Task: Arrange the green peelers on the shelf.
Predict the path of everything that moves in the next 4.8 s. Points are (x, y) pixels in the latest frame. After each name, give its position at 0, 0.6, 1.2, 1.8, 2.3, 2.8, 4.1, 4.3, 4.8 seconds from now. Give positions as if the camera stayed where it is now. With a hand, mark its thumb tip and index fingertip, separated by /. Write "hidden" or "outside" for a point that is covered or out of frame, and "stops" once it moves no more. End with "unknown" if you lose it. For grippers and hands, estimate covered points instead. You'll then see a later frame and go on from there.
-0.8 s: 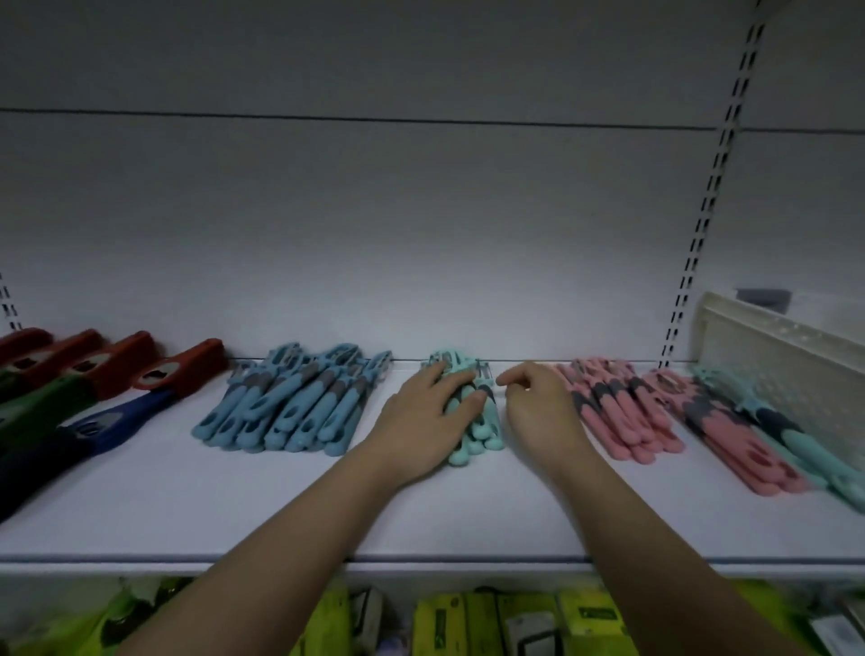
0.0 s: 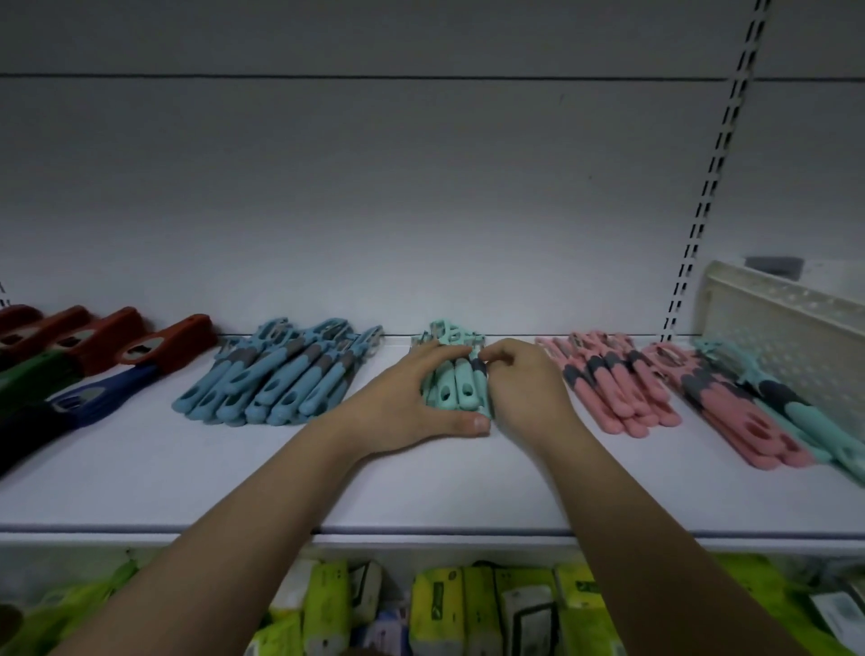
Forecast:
large pile of mint green peelers: (454, 372) (438, 375) (438, 375) (438, 375) (438, 375) (438, 375) (436, 357) stops
small bunch of mint green peelers: (788, 404) (788, 404) (761, 384) (752, 402) (765, 316) (638, 297) (512, 391) (506, 383) (502, 376)
small bunch of pink peelers: (726, 407) (726, 407) (689, 383) (670, 377) (697, 400) stops
left hand: (489, 426)/(479, 344) (516, 432)/(486, 314) (788, 471)/(751, 425) (739, 411)/(692, 391) (638, 359)/(607, 352) (516, 310)/(510, 294) (501, 414)/(484, 383) (522, 439)/(489, 363) (509, 416)/(492, 357)
right hand: (499, 372)/(473, 357) (555, 339)/(530, 327) (755, 404)/(793, 395) (723, 422)/(753, 431) (746, 338)/(784, 306) (625, 311)/(623, 321) (486, 381)/(498, 360) (511, 357)/(513, 360) (516, 358)/(519, 359)

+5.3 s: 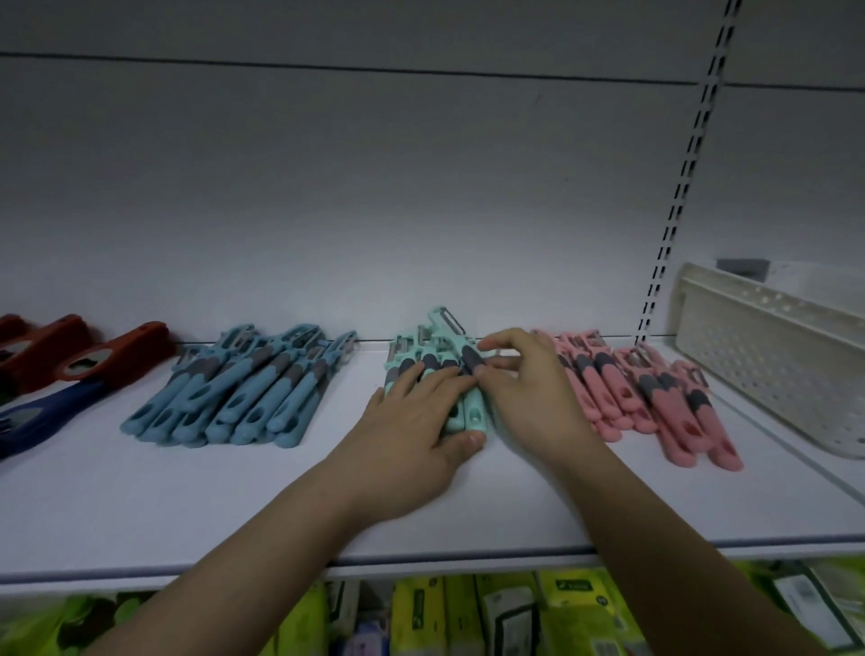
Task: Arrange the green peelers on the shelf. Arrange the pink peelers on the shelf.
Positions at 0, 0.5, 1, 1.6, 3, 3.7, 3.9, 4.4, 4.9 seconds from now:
large pile of mint green peelers: (426, 372) (438, 376) (438, 377) (435, 375) (416, 390) stops
small bunch of mint green peelers: (472, 368) (488, 384) (484, 394) (481, 386) (472, 392) stops
large pile of pink peelers: (601, 381) (601, 381) (601, 381) (601, 381) (584, 375) (568, 365) stops
small bunch of pink peelers: (681, 406) (681, 406) (681, 406) (681, 406) (686, 411) (627, 380) (628, 380) (628, 382) (634, 383)
left hand: (481, 426)/(483, 365) (490, 426)/(482, 375) (497, 432)/(474, 370) (490, 429)/(472, 371) (687, 460)/(620, 359) (678, 426)/(616, 360) (677, 430)/(619, 365) (669, 418)/(625, 365) (676, 423)/(627, 352)
right hand: (478, 362)/(475, 349) (486, 367)/(486, 350) (487, 359)/(486, 361) (506, 384)/(490, 357) (649, 438)/(668, 377) (608, 326)/(603, 383) (633, 351)/(610, 364) (628, 354)/(614, 360) (643, 353)/(624, 357)

